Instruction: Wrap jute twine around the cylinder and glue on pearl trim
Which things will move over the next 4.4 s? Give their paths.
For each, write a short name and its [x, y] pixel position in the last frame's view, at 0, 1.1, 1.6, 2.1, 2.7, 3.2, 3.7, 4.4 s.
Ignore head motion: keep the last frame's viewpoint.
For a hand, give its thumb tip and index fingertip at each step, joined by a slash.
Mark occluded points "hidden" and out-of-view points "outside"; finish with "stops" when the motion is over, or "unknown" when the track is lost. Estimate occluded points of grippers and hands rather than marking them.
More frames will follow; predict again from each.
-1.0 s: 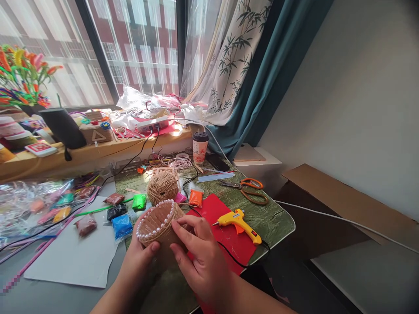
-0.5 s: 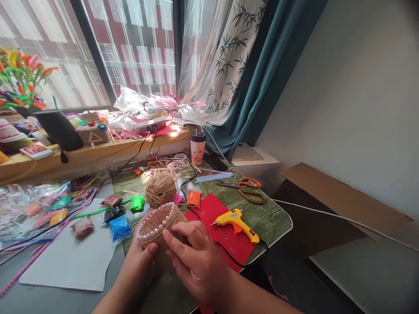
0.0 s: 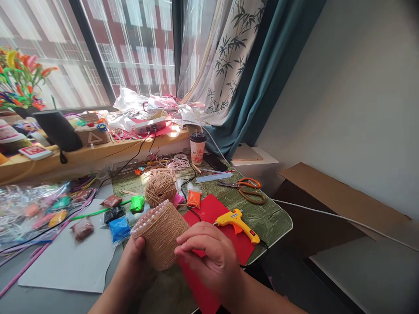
twine-wrapped cylinder with pearl trim: [161, 235] [160, 236] [154, 232] [150, 229] [143, 243] [135, 241] [141, 228] [136, 220]
left hand: [142, 234]/[154, 215] [161, 253]/[146, 216] unknown
right hand: [177, 249]/[179, 252] [181, 230]/[176, 234] [172, 250]/[169, 252] [176, 297]/[176, 295] [175, 281]/[180, 284] [173, 274]/[177, 260] [164, 260]/[177, 262] [155, 277]/[173, 270]

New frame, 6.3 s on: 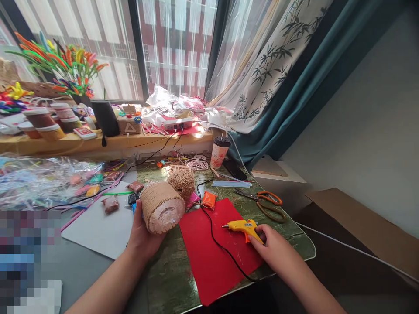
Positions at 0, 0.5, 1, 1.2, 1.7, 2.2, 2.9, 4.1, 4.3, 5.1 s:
twine-wrapped cylinder with pearl trim: [162, 208] [163, 206] [168, 208] [169, 210] [172, 213] [174, 214] [171, 213] [171, 214] [170, 214] [167, 210]
yellow hot glue gun: [247, 229] [254, 211] [229, 227] [220, 228] [224, 229] [219, 235] [227, 252] [210, 242] [209, 242] [219, 248]
left hand: [143, 201]/[157, 190] [143, 200]/[160, 192] [147, 202]/[163, 193] [148, 203]/[166, 193] [151, 206]/[168, 195] [155, 207]/[171, 197] [151, 204]/[170, 198] [151, 203]/[172, 197] [152, 203]/[172, 196] [149, 203]/[166, 193]
right hand: [250, 235]/[254, 237] [255, 219]/[258, 214] [219, 235]/[215, 228] [212, 236]/[208, 229] [213, 236]/[209, 226] [212, 240]/[210, 228] [214, 250]/[212, 238] [206, 249]/[202, 229] [205, 250]/[201, 229] [209, 251]/[209, 235]

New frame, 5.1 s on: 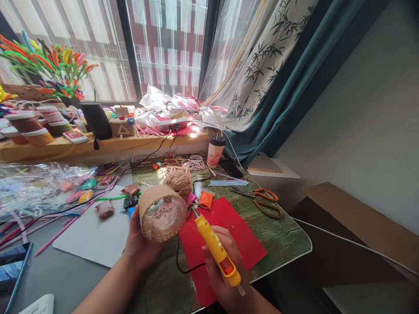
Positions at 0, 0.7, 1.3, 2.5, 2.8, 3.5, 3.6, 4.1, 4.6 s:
yellow hot glue gun: [217, 249] [207, 235] [207, 235] [203, 239] [206, 233] [207, 233] [207, 233] [208, 233] [219, 232]
right hand: [206, 253]/[206, 237] [198, 242]/[190, 235] [199, 240]/[192, 232] [197, 241]/[192, 241] [198, 238]/[195, 241] [199, 238]/[196, 242] [200, 238]/[197, 242] [200, 240]/[197, 240] [209, 236]/[204, 238]

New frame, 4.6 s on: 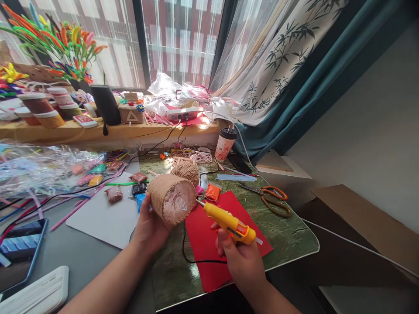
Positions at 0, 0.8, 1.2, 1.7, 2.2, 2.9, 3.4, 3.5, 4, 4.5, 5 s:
twine-wrapped cylinder with pearl trim: [172, 199] [186, 207] [197, 221] [197, 220] [193, 218] [188, 215] [191, 216] [190, 216] [190, 216] [196, 209] [194, 208]
yellow hot glue gun: [230, 224] [313, 181] [253, 223] [259, 208] [253, 205] [256, 210] stops
left hand: [152, 192]/[166, 184] [180, 212]/[170, 188] [199, 243]/[188, 197] [199, 241]/[194, 200] [195, 238]/[186, 196] [191, 232]/[179, 191] [193, 243]/[180, 190] [193, 245]/[178, 189] [193, 242]/[183, 199] [191, 237]/[179, 192] [190, 232]/[179, 195]
right hand: [217, 228]/[211, 229] [291, 187]/[291, 184] [258, 224]/[247, 217] [251, 210]/[252, 216] [254, 208]/[264, 217] [215, 265]/[207, 241] [200, 213]/[200, 194] [202, 216]/[203, 194] [190, 245]/[200, 193] [201, 223]/[206, 189] [203, 228]/[194, 196]

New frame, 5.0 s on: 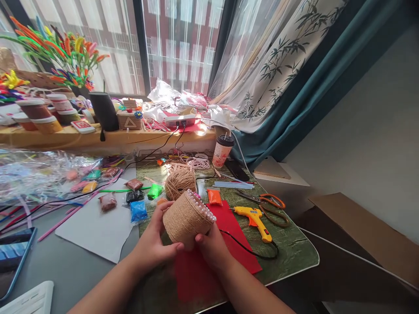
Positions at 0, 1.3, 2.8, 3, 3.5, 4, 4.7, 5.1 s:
twine-wrapped cylinder with pearl trim: [188, 219] [191, 231] [184, 228] stops
small packet of brown clay: [134, 184] [134, 184] [126, 179] [137, 216] [166, 292] [171, 281] [177, 286] [180, 284]
left hand: [184, 245]/[175, 204] [158, 210]/[161, 202] [126, 174]/[135, 175] [134, 210]/[140, 208] [171, 299]/[168, 277] [168, 285]/[164, 267] [179, 304]/outside [180, 301]/outside
right hand: [197, 241]/[190, 205] [184, 263]/[203, 210] [211, 234]/[208, 236] [214, 248]/[209, 247] [188, 305]/[180, 299] [178, 288]/[180, 289] [179, 303]/[185, 313] [182, 301]/[193, 310]

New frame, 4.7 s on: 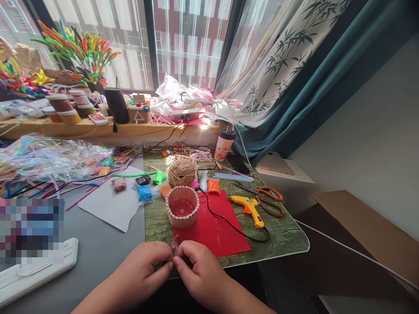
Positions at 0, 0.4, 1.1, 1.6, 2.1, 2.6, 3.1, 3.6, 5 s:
left hand: [175, 262]/[165, 276] [175, 260]/[165, 272] [173, 268]/[175, 239] [172, 260]/[177, 250] [170, 243]/[176, 231] [178, 256]/[185, 246] [177, 261]/[182, 234] [164, 234]/[165, 241] [170, 236]/[168, 248]
right hand: [175, 261]/[179, 269] [177, 260]/[185, 266] [178, 247]/[188, 253] [184, 255]/[191, 261] [180, 249]/[178, 248] [180, 253]/[175, 252] [185, 257]/[178, 253] [185, 254]/[178, 247] [183, 256]/[177, 246]

